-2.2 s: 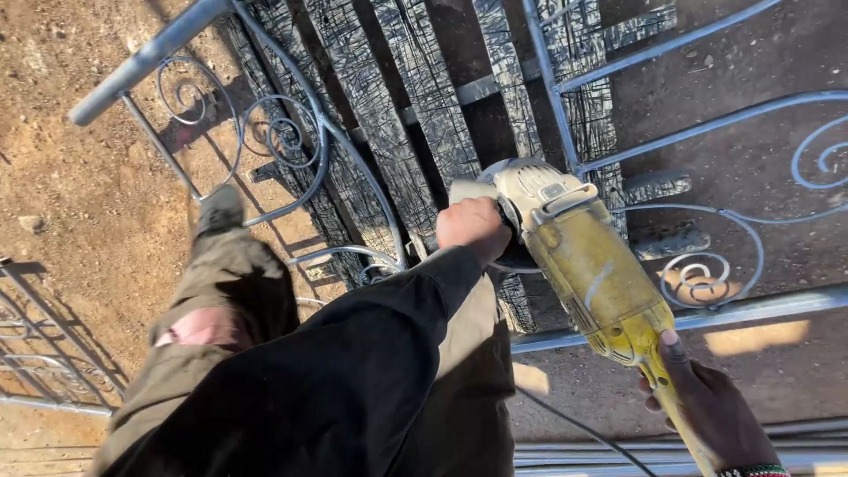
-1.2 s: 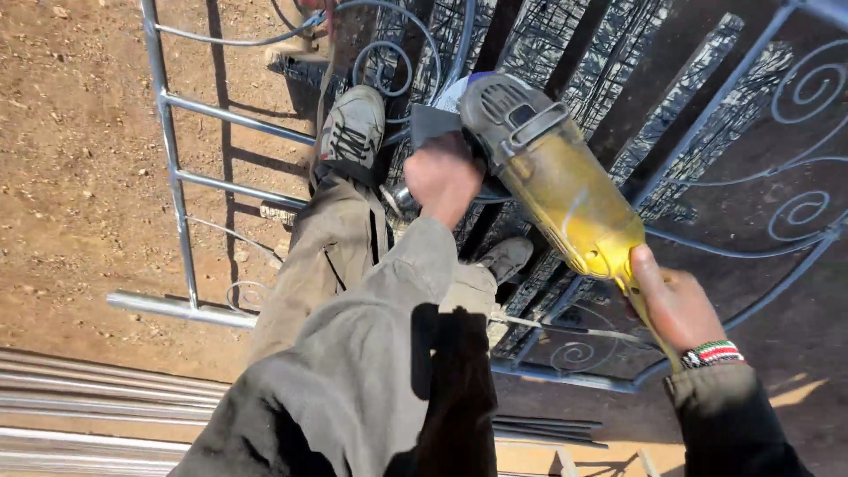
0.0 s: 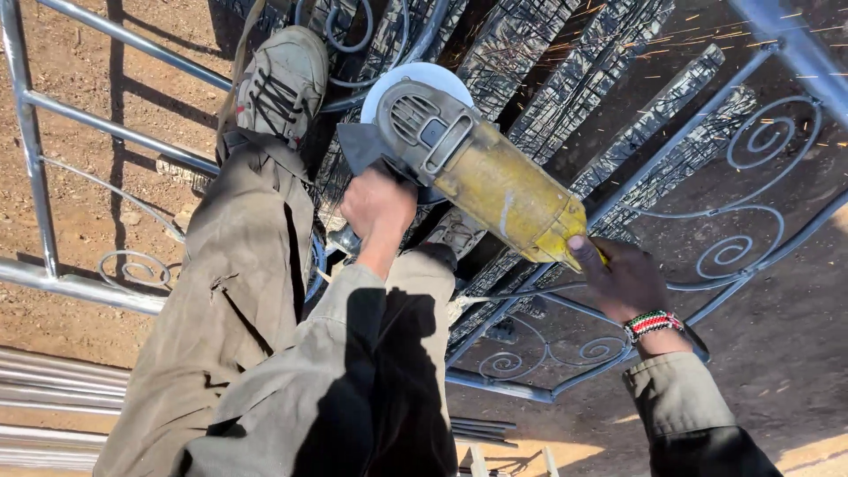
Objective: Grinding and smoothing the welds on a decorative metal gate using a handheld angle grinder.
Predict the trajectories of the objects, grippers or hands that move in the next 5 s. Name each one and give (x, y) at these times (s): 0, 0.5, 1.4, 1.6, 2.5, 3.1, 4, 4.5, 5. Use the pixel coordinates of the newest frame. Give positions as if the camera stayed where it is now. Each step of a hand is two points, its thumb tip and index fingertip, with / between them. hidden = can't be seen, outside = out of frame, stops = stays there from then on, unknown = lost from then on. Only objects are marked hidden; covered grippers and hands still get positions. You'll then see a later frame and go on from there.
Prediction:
yellow angle grinder: (482, 175) (485, 168) (484, 164) (470, 158) (494, 77) (460, 162) (453, 209) (459, 207) (511, 49)
left hand: (383, 189)/(389, 204) (386, 182)/(392, 198) (410, 174)/(391, 182) (379, 184)/(382, 190) (413, 121)/(404, 139) (390, 198)/(387, 203) (396, 155)/(391, 167) (393, 156)/(387, 169) (418, 23)/(410, 19)
right hand: (573, 235)/(574, 251) (579, 237)/(584, 253) (576, 235)/(574, 258) (573, 226)/(570, 252) (627, 97)/(704, 194) (557, 200)/(578, 224) (503, 282)/(482, 314) (523, 280)/(500, 319) (580, 145)/(558, 175)

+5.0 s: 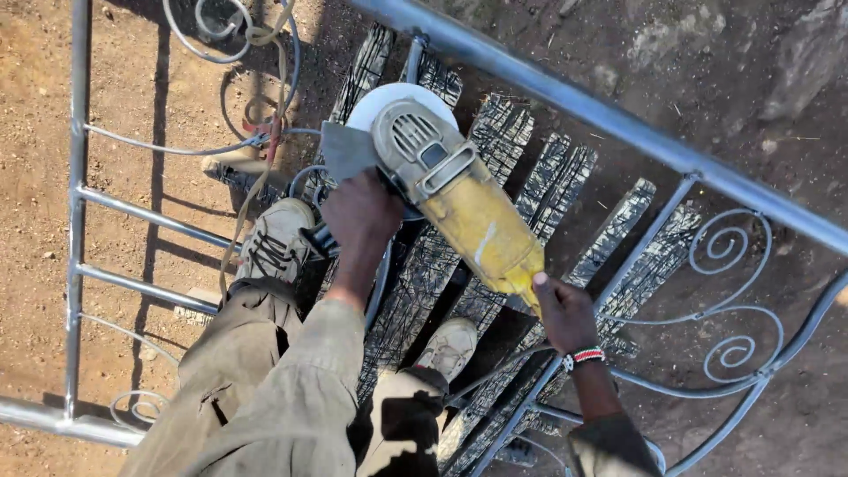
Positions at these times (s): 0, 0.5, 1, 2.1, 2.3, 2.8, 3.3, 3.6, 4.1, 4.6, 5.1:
yellow angle grinder: (465, 207) (478, 165) (465, 148) (490, 140) (483, 147) (496, 152) (471, 176) (468, 174) (487, 187) (494, 187) (485, 180)
left hand: (384, 200)/(379, 195) (383, 160)/(386, 152) (377, 167)/(383, 168) (403, 164)/(403, 166) (396, 169)/(398, 174) (401, 165)/(399, 169) (379, 165)/(382, 171) (377, 142)/(385, 142) (420, 129)/(428, 135) (427, 123)/(435, 133) (416, 122)/(427, 133)
right hand: (542, 276)/(530, 302) (567, 236)/(558, 278) (561, 207)/(568, 259) (583, 196)/(597, 197) (586, 205)/(594, 207) (593, 214)/(608, 210) (562, 247)/(555, 290) (546, 256)/(536, 295) (535, 257)/(500, 290) (543, 255)/(508, 289) (530, 249)/(492, 287)

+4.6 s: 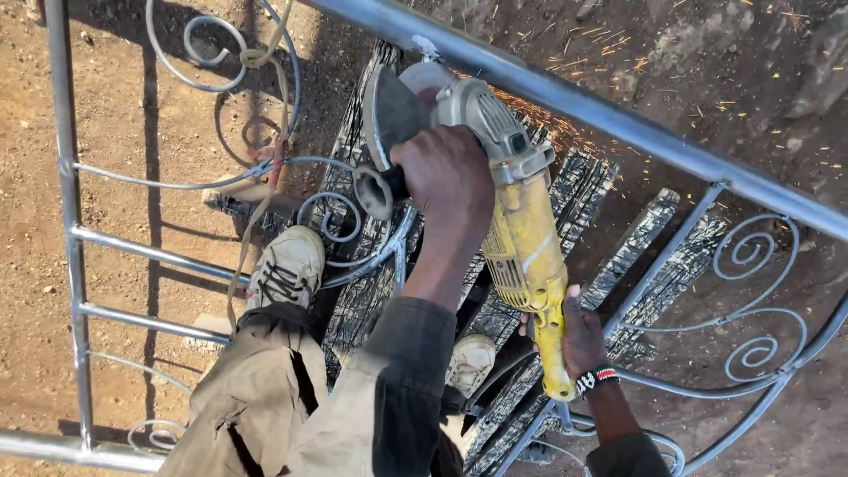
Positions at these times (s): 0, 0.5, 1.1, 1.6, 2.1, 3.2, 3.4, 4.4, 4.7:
yellow angle grinder: (519, 215) (510, 209) (486, 170) (483, 145) (475, 156) (502, 463) outside (548, 471) (554, 464)
left hand: (448, 153)/(455, 160) (436, 152)/(447, 161) (383, 188)/(384, 182) (391, 183)/(379, 191) (375, 188)/(381, 186) (491, 397)/(473, 396) (526, 431)/(514, 423) (553, 456)/(532, 431) (544, 443)/(529, 423)
right hand: (573, 282)/(535, 317) (560, 278)/(519, 316) (612, 247)/(614, 293) (616, 201)/(643, 234) (594, 217)/(600, 251) outside outside outside outside

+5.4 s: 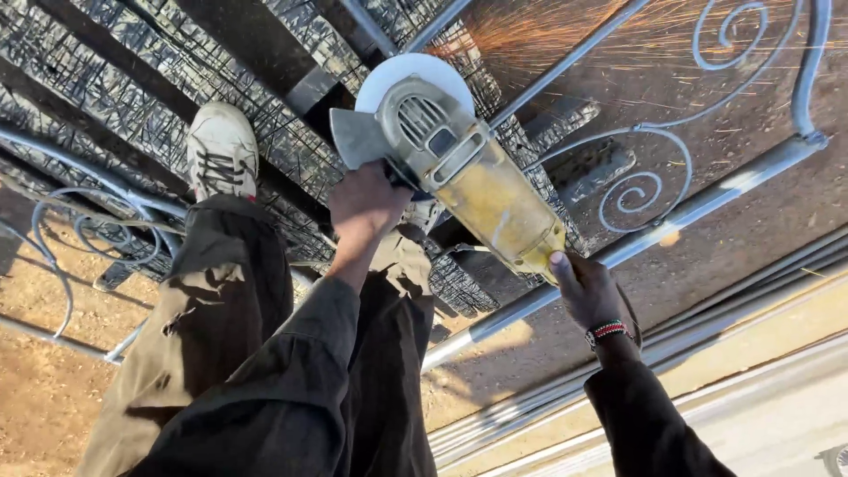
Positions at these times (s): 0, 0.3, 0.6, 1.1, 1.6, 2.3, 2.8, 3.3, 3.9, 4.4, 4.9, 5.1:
yellow angle grinder: (481, 188) (484, 198) (487, 197) (534, 148) (527, 134) (546, 77) (520, 58) (500, 60) (468, 107) (508, 111) (529, 153) (522, 216)
left hand: (404, 196)/(393, 189) (404, 193)/(385, 186) (401, 195)/(391, 193) (437, 168)/(429, 173) (425, 176)/(427, 180) (457, 120)/(460, 132) (438, 116)/(444, 141) (438, 111)/(447, 128) (409, 157)/(416, 178) (426, 150)/(437, 165) (438, 156)/(430, 183) (430, 207)/(425, 202)
right hand: (557, 256)/(552, 278) (555, 264)/(551, 294) (559, 264)/(558, 305) (634, 205)/(664, 267) (662, 168)/(680, 224) (705, 109)/(743, 176) (695, 52)/(768, 117) (650, 73)/(750, 146) (592, 128)/(633, 113) (640, 135)/(665, 132) (651, 208)/(682, 255) (618, 297)/(626, 353)

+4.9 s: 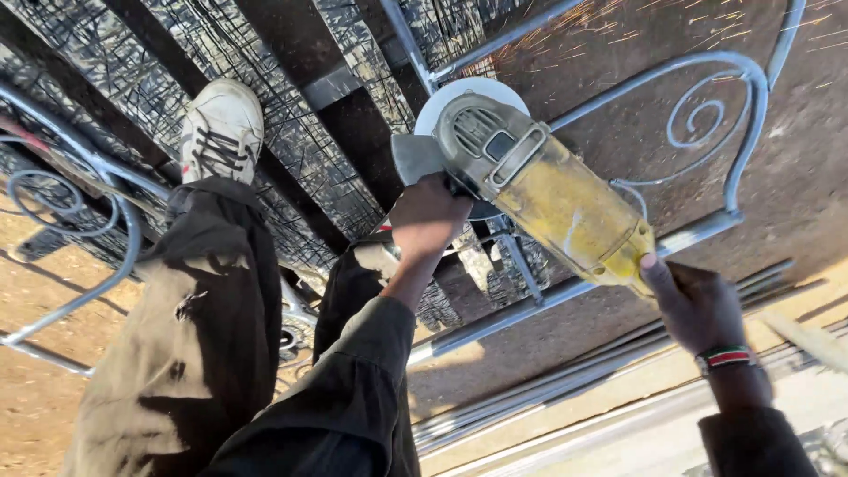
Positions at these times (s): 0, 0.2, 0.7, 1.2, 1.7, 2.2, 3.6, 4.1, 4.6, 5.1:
yellow angle grinder: (550, 195) (532, 249) (499, 317) (468, 304) (452, 283) (424, 260) (394, 252) (397, 265) (398, 262) (391, 262)
left hand: (467, 182)/(451, 205) (451, 228)/(441, 222) (466, 266)/(442, 271) (431, 258)/(420, 253) (406, 250)/(397, 236) (387, 212)/(377, 202) (392, 208)/(366, 204) (392, 220)/(369, 225) (389, 221)/(376, 223) (389, 224)/(369, 228)
right hand: (646, 260)/(660, 302) (606, 332)/(602, 381) (521, 398)/(492, 429) (472, 375)/(446, 390) (465, 353)/(440, 374) (417, 338)/(398, 347) (377, 320)/(368, 311) (382, 338)/(371, 326) (381, 331)/(368, 322) (370, 334)/(364, 325)

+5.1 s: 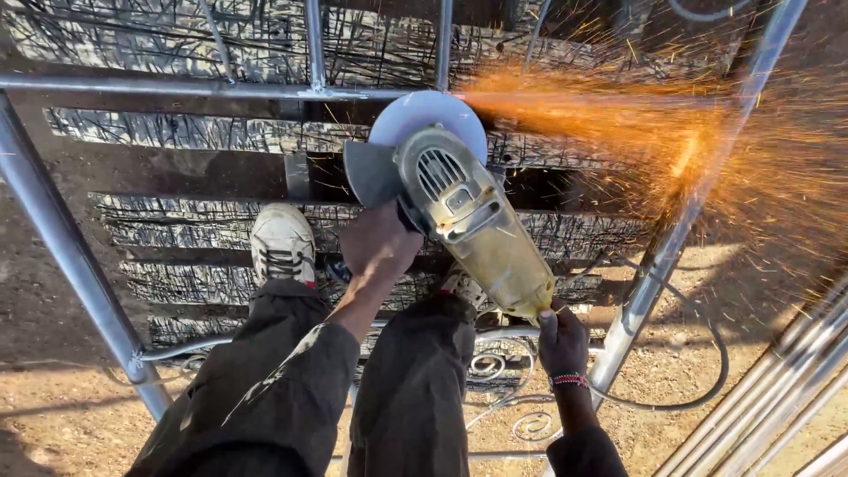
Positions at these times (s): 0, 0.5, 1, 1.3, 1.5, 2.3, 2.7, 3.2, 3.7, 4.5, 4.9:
yellow angle grinder: (485, 241) (488, 242) (487, 238) (483, 236) (495, 213) (462, 220) (449, 202) (453, 178) (476, 240) (395, 243) (418, 236)
left hand: (411, 226)/(406, 244) (419, 236)/(415, 232) (413, 226)/(410, 237) (417, 221)/(408, 229) (425, 187)/(412, 190) (380, 194)/(374, 203) (362, 179)/(352, 186) (361, 145)/(350, 170) (426, 192)/(416, 195) (361, 190)/(350, 199) (419, 165)/(389, 187)
right hand: (551, 313)/(544, 306) (546, 315)/(544, 305) (546, 309)/(541, 300) (544, 301)/(540, 299) (539, 297)/(524, 309) (514, 308)/(499, 317) (509, 295)/(491, 319) (525, 270)/(508, 310) (502, 325)/(481, 340) (409, 326)/(378, 341) (390, 332)/(408, 315)

